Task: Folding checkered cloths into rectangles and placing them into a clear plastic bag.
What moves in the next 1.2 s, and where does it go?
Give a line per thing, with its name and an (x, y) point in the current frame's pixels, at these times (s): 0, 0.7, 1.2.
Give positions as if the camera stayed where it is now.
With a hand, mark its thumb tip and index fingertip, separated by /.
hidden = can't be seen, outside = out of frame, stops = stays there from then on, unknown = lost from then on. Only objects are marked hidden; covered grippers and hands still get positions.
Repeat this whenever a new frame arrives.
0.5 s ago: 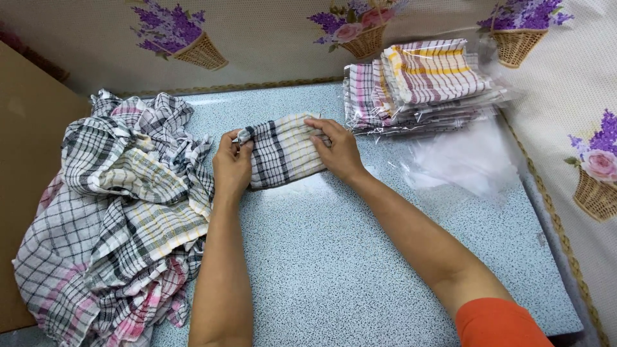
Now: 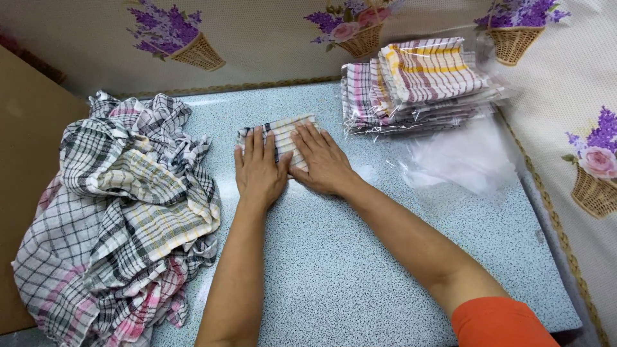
right hand: (289, 170)/(293, 136) (347, 162)/(362, 156) (348, 156)/(379, 168)

